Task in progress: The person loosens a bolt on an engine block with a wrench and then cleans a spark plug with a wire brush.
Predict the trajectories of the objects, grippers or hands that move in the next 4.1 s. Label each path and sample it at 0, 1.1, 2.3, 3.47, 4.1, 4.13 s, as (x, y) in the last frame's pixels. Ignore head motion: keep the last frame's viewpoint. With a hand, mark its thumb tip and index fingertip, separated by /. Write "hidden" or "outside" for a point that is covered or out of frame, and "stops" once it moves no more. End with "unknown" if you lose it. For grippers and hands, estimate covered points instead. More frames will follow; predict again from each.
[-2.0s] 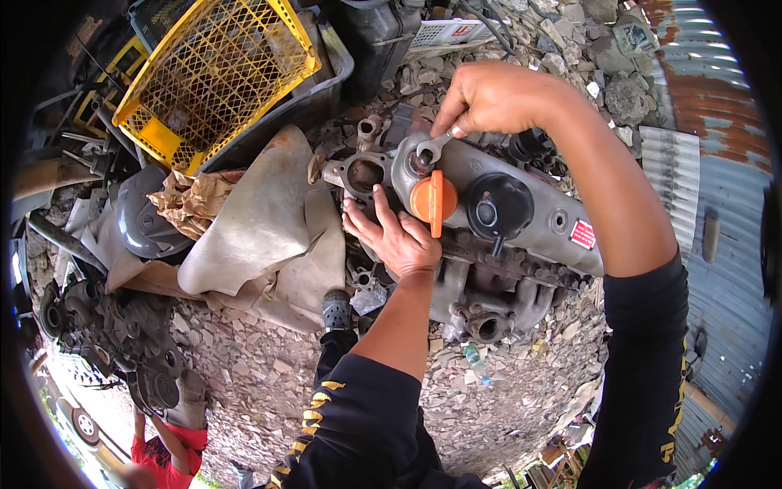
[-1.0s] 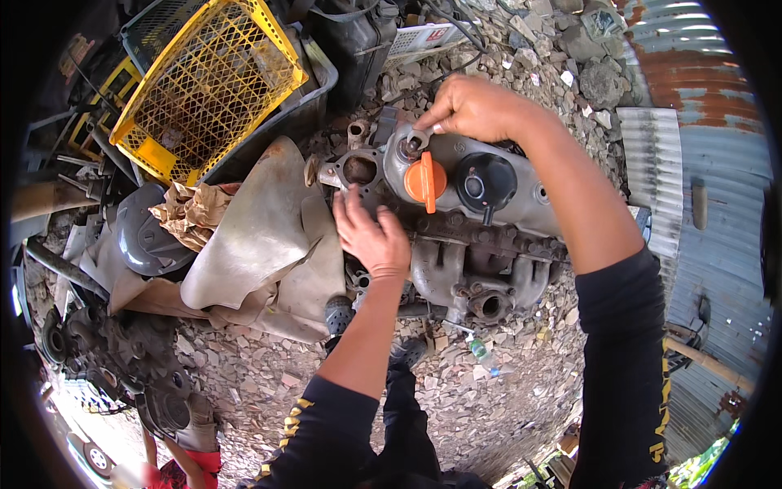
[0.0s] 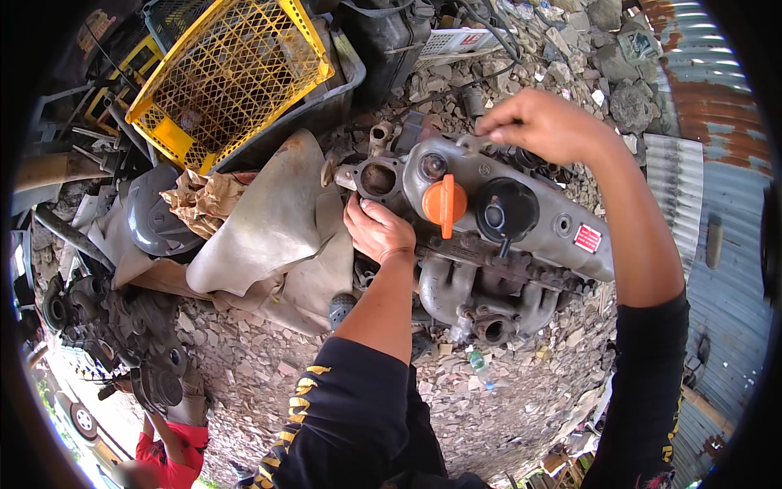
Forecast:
silver open-end wrench: (491, 138) (425, 143) (477, 172) (424, 135) (475, 168) (475, 170)
right hand: (496, 147)/(483, 139) (439, 131)/(429, 146) (495, 183)/(485, 170) (424, 116)/(423, 126) (489, 174)/(490, 168) (489, 175)/(491, 169)

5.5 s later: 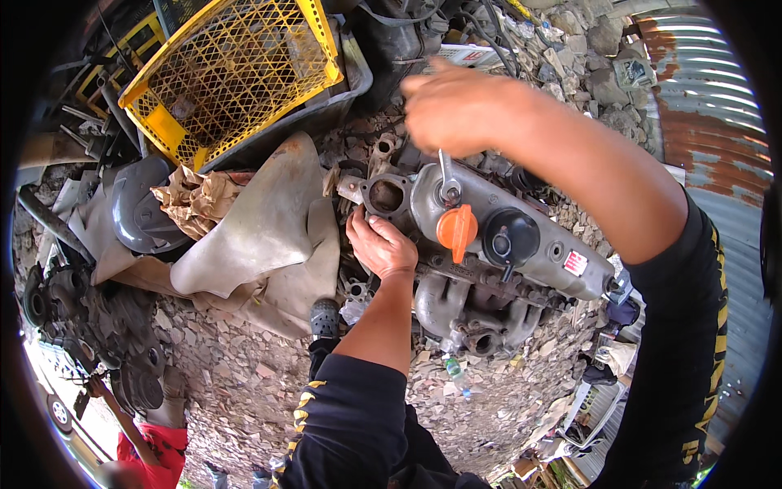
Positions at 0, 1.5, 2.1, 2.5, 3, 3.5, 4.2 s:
silver open-end wrench: (444, 156) (453, 151) (482, 174) (487, 193) (525, 172) (454, 148) (488, 186)
right hand: (440, 145)/(440, 150) (465, 135)/(457, 144) (492, 165)/(480, 166) (502, 201)/(490, 184) (542, 167)/(527, 165) (464, 125)/(455, 135) (505, 186)/(498, 181)

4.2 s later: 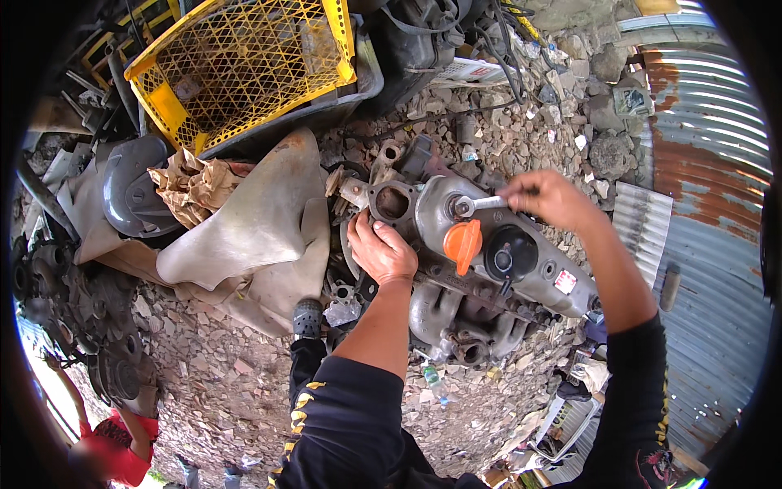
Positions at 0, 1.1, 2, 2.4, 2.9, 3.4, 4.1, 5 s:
silver open-end wrench: (491, 202) (458, 177) (496, 210) (492, 173) (459, 187) (481, 174) (493, 212) (458, 194)
right hand: (508, 203)/(501, 197) (451, 149)/(451, 152) (518, 216)/(509, 209) (518, 150)/(500, 151) (449, 162)/(450, 162) (486, 159)/(475, 160) (508, 216)/(499, 206) (446, 165)/(451, 165)

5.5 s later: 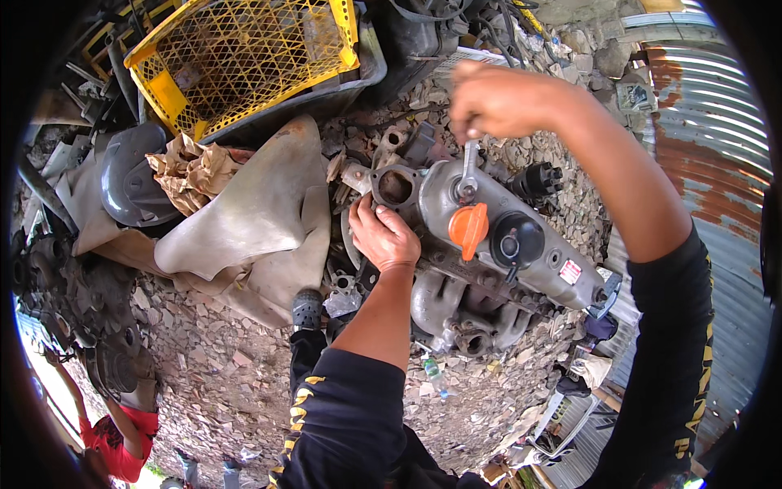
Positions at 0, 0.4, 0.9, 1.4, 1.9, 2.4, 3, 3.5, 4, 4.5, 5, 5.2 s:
silver open-end wrench: (470, 154) (473, 153) (483, 162) (486, 169) (501, 152) (472, 153) (473, 157) (478, 154) (482, 160) (494, 171) (488, 155) (549, 180)
right hand: (475, 137)/(460, 143) (483, 153)/(477, 132) (486, 174)/(497, 145) (488, 184)/(506, 165) (512, 154)/(506, 145) (483, 139)/(469, 144) (475, 185)/(476, 145) (477, 183)/(492, 143) (475, 185)/(496, 149) (481, 189)/(498, 159) (505, 155)/(508, 156) (570, 196)/(562, 180)

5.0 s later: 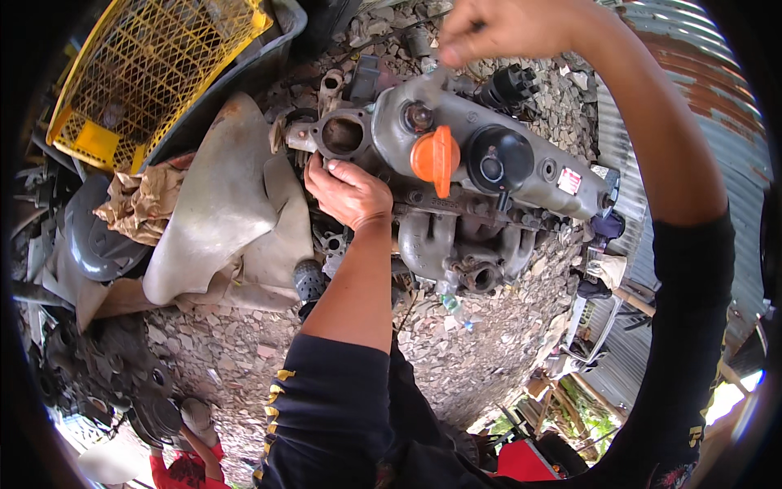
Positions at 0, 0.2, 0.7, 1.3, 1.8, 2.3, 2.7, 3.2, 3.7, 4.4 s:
silver open-end wrench: (444, 68) (521, 81) (515, 305) (459, 301) (422, 267) (424, 235) stops
spark plugs: hidden hidden hidden (401, 254) (401, 254) (401, 254) (397, 250) (414, 268) (426, 299) (429, 293)
left hand: (333, 160)/(314, 152) (327, 159)/(310, 154) (316, 145)/(301, 142) (302, 266)/(293, 250) (360, 270)/(358, 260) (380, 266)/(370, 256) (382, 275)/(367, 265) (400, 265)/(386, 252) (411, 260)/(416, 258) (428, 269)/(424, 256)
right hand: (458, 62)/(464, 62) (554, 97)/(540, 79) (520, 315)/(519, 308) (467, 322)/(466, 315) (432, 284)/(431, 276) (404, 245)/(403, 238) (387, 244)/(390, 234) (403, 249)/(404, 241) (422, 268)/(412, 260) (443, 269)/(439, 262)

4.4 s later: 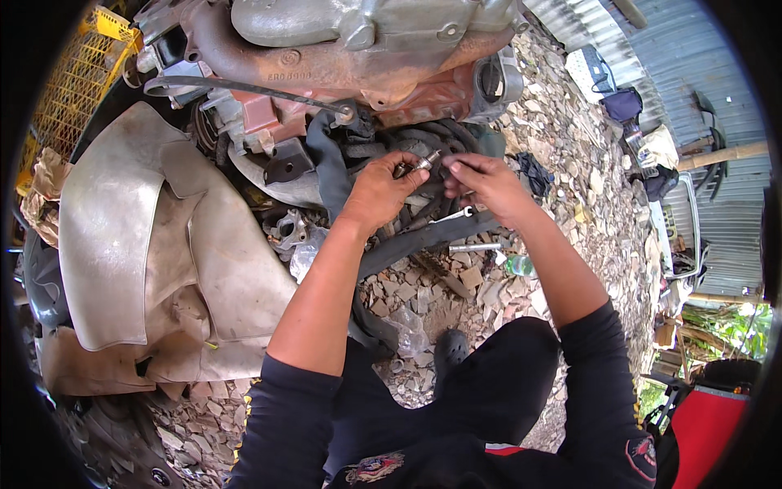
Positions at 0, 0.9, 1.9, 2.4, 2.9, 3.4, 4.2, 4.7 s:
spark plugs: (422, 165) (436, 158) (434, 170) (452, 165) (453, 160) (460, 155) (461, 156) (444, 156)
wooden wire brush: (441, 274) (481, 237) (452, 146) (476, 156) (489, 130) (469, 152) (479, 135) (459, 140)
left hand: (427, 174)/(414, 167) (414, 154)/(401, 152) (424, 158)/(419, 169) (427, 155)/(427, 171) (423, 152)/(429, 163) (425, 151)/(432, 159) (437, 150)/(429, 148) (435, 154)/(423, 148)
right hand: (454, 166)/(446, 168) (468, 247)/(477, 232) (452, 172)/(462, 137) (469, 173)/(479, 144) (469, 152)/(485, 124) (465, 169)/(477, 141) (463, 159)/(476, 131) (455, 164)/(467, 134)

